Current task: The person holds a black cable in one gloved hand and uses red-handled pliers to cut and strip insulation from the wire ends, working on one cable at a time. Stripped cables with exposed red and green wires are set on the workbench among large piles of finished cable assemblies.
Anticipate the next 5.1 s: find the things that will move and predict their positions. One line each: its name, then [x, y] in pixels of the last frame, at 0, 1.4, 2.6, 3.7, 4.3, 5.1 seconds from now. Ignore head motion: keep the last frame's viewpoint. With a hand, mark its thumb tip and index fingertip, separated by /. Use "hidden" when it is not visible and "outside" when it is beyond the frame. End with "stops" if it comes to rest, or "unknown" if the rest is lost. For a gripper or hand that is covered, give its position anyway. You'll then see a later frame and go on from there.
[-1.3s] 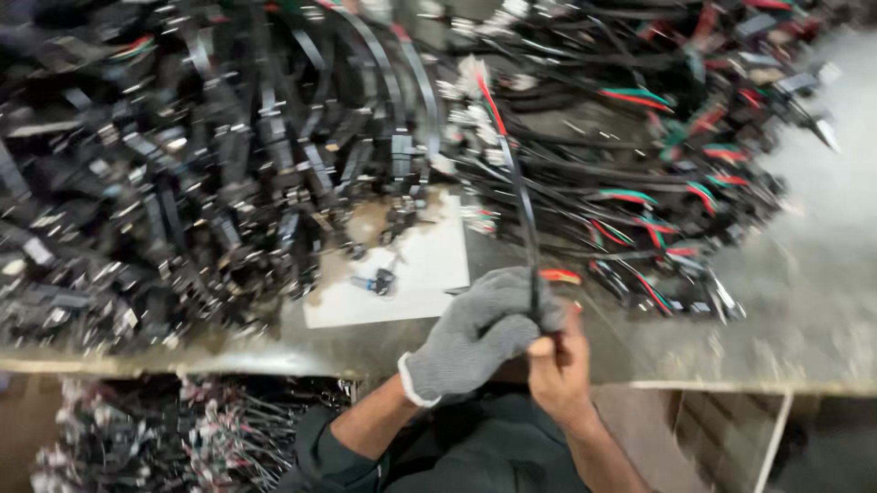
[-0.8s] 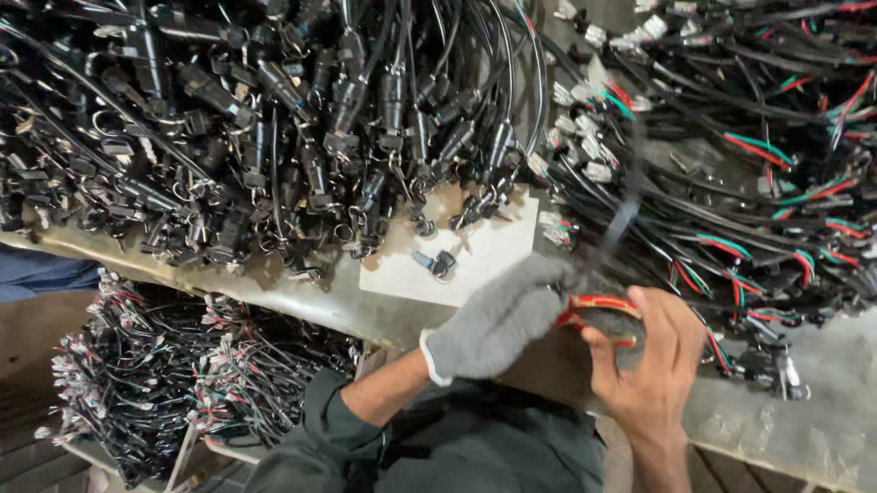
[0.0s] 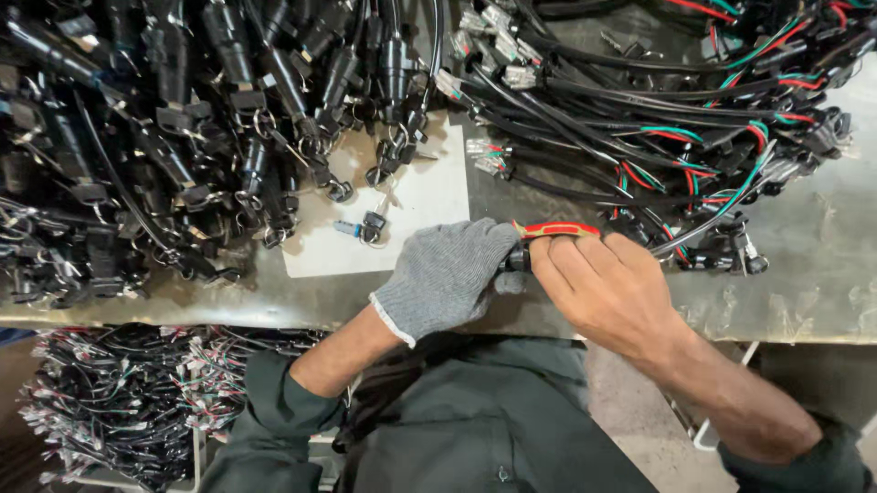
red and yellow long-nose pliers: [545, 236] [531, 275] [542, 297] [541, 300] [553, 254] [553, 254]
black ignition switch cable with keys: [658, 251] [645, 269] [574, 205] [602, 293] hidden hidden
left hand: [494, 281]/[509, 238] [496, 320]/[511, 264] [483, 312]/[496, 260] [525, 349]/[532, 269] [319, 192]/[128, 119] [559, 303]/[580, 293]
right hand: [552, 268]/[540, 242] [531, 299]/[529, 274] [544, 299]/[559, 284] [522, 325]/[534, 293] [653, 175]/[687, 144] [777, 344]/[707, 341]

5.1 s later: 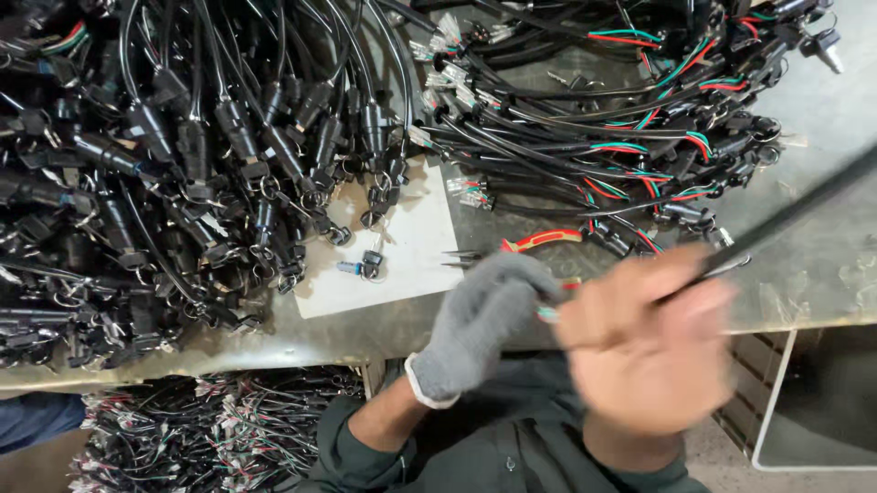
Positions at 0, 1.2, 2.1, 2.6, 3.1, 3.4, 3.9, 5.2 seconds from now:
red and yellow long-nose pliers: [521, 251] [521, 251] [521, 251] [521, 251] [521, 251] [521, 251] [521, 251] [557, 290]
black ignition switch cable with keys: [726, 253] [670, 366] [395, 297] [372, 351] [417, 243] [477, 195] [414, 238] [594, 220]
left hand: [527, 294]/[549, 285] [572, 408]/[576, 375] [506, 309]/[503, 281] [521, 331]/[508, 307] [526, 313]/[515, 249] [531, 304]/[496, 235] [510, 361]/[513, 351] [488, 295]/[514, 264]
right hand: [713, 297]/[652, 304] outside/[796, 336] [520, 289]/[545, 268] [542, 308]/[534, 268] [542, 313]/[543, 275] [535, 296]/[527, 281] [510, 328]/[497, 307] [533, 295]/[530, 269]

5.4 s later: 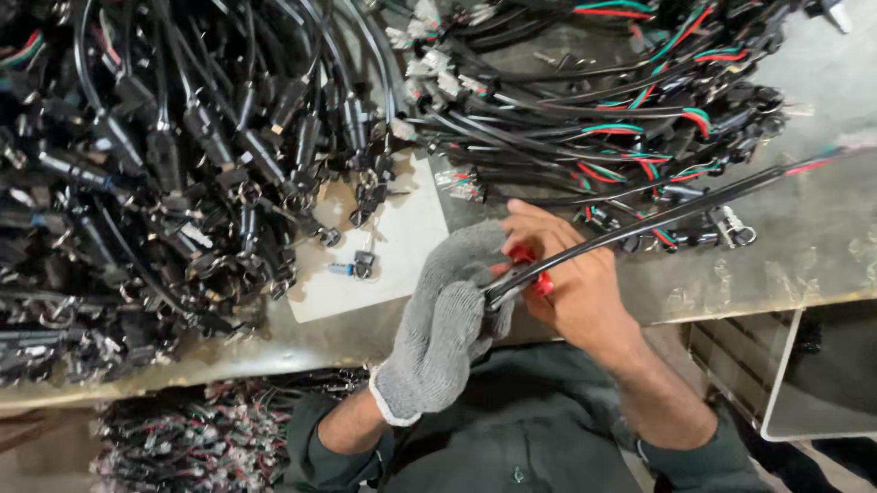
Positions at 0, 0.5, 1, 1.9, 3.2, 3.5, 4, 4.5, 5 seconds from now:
red and yellow long-nose pliers: [529, 270] [526, 271] [534, 288] [537, 291] [580, 248] stops
black ignition switch cable with keys: [637, 226] [558, 168] [559, 191] [609, 236] hidden hidden hidden hidden hidden
black ignition switch cable with keys: hidden hidden hidden hidden [850, 200] [679, 217] [467, 320] [625, 428] [528, 222]
left hand: [488, 332]/[473, 291] [497, 314]/[475, 232] [488, 306]/[473, 252] [493, 335]/[502, 260] [615, 349]/[589, 245] [560, 308]/[558, 268] [353, 261]/[397, 262] [584, 425]/[598, 404] [488, 307]/[518, 311]
right hand: [510, 279]/[522, 256] [516, 279]/[516, 252] [523, 293]/[535, 273] [510, 296]/[515, 266] outside/[863, 209] [696, 251]/[639, 253] [483, 335]/[486, 314] outside/[745, 468] [621, 225]/[544, 181]

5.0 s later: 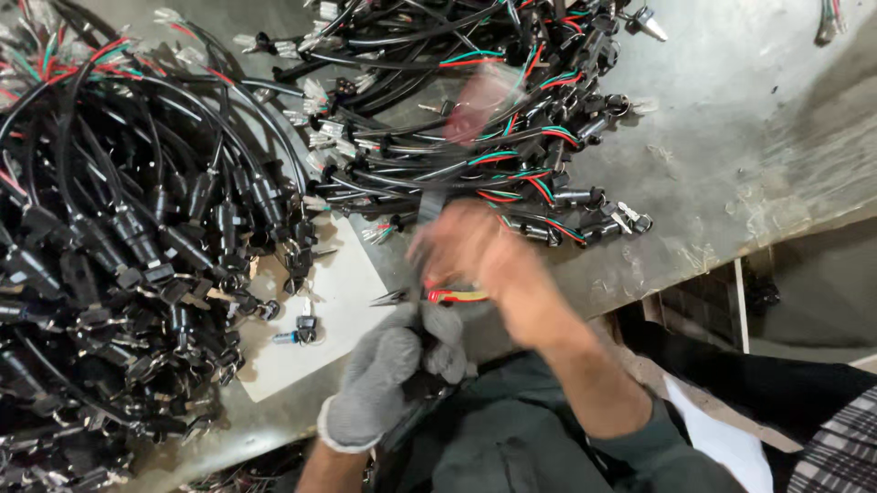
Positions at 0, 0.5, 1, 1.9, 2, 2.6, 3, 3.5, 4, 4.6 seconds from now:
red and yellow long-nose pliers: [441, 290] [441, 290] [441, 290] [441, 290] [441, 290] [441, 290] [417, 285] [466, 269] [449, 305] [450, 302]
black ignition switch cable with keys: [425, 260] [361, 317] [328, 326] [368, 227] [359, 251] [408, 221] [382, 198] [462, 194] [513, 224] [459, 197]
left hand: [409, 347]/[442, 343] [438, 319]/[432, 294] [458, 329]/[436, 294] [477, 328]/[455, 274] [477, 343]/[469, 279] [455, 321]/[461, 305] [412, 301]/[404, 265] [417, 326]/[436, 301] [420, 359]/[415, 323] [449, 342]/[401, 277]
right hand: [492, 247]/[431, 220] [464, 325]/[453, 287] [476, 330]/[453, 287] [481, 315]/[469, 314] [479, 323]/[462, 318] [468, 334]/[446, 308] [452, 323]/[457, 266] [502, 290]/[489, 264] [460, 315]/[459, 289] [466, 314]/[453, 285]

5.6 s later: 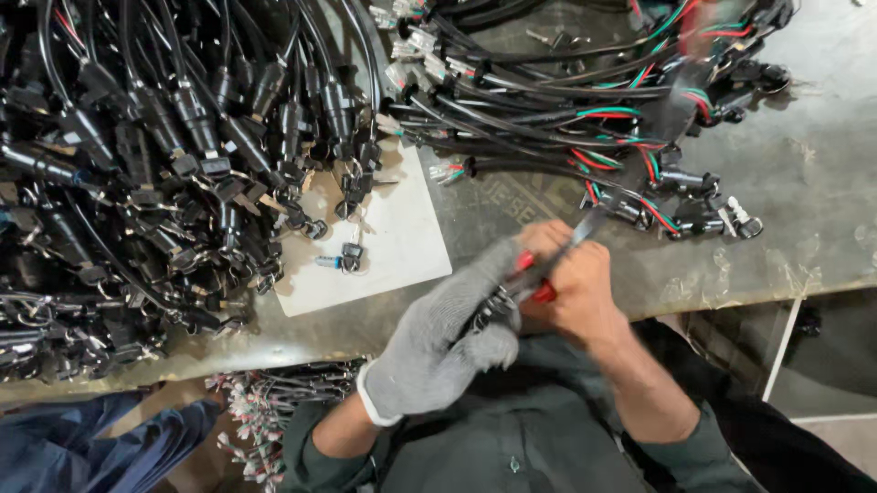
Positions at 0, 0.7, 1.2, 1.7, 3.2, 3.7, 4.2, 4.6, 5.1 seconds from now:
red and yellow long-nose pliers: [532, 279] [504, 237] [532, 227] stops
black ignition switch cable with keys: hidden hidden hidden [782, 246] [478, 163] [391, 261] [376, 272] [391, 262] [356, 270]
left hand: [496, 341]/[509, 258] [393, 214]/[266, 118] [504, 281]/[494, 217] [578, 328]/[572, 277] [468, 283]/[495, 270] [485, 291]/[475, 249] [507, 298]/[491, 221] [509, 289]/[501, 221] [513, 313]/[524, 256]
right hand: [495, 274]/[523, 258] [492, 266]/[523, 204] [774, 37]/[791, 30] [745, 300]/[686, 288] [578, 213]/[581, 180] [505, 287]/[521, 231] [532, 287]/[524, 248] [525, 285]/[524, 245] [517, 304]/[493, 276]

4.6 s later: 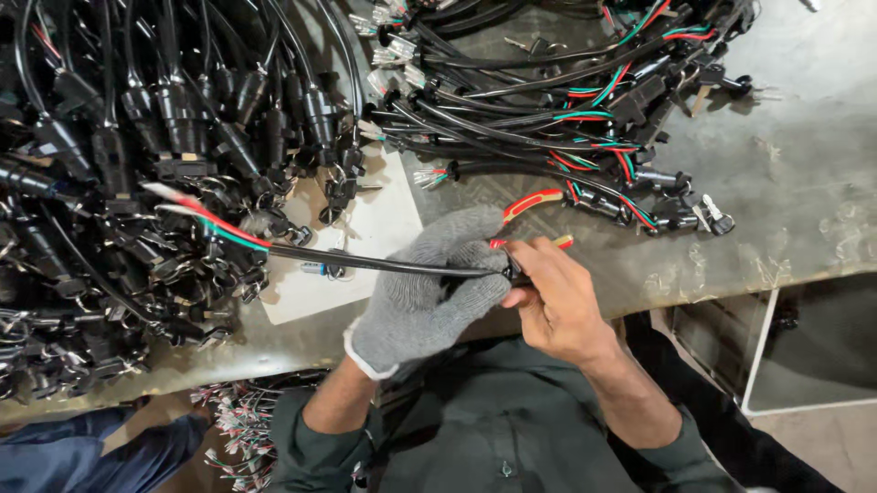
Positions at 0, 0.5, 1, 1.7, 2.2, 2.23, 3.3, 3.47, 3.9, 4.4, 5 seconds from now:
red and yellow long-nose pliers: [515, 227] [515, 227] [515, 227] [515, 227] [554, 233] [560, 240] [514, 265] [508, 267] [516, 277] [502, 289] [500, 275]
black ignition switch cable with keys: [377, 266] [341, 274] [353, 312] [487, 158] [523, 156] [527, 159] [560, 184] [507, 158] [543, 155] [551, 149] [553, 184]
left hand: [494, 288]/[484, 222] [498, 311]/[507, 256] [508, 344]/[516, 318] [481, 270]/[495, 255] [444, 283]/[479, 251] [444, 285]/[479, 250] [471, 340]/[466, 245] [479, 312]/[447, 236] [469, 312]/[452, 246] [465, 299]/[444, 231] [483, 330]/[468, 247]
right hand: [510, 284]/[507, 245] [502, 304]/[478, 277] [508, 348]/[476, 328] [527, 286]/[551, 232] [519, 261]/[525, 232] [518, 265]/[520, 239] [485, 269]/[504, 246] [505, 278]/[504, 247] [512, 278]/[521, 261] [492, 294]/[505, 267] [483, 284]/[482, 259]

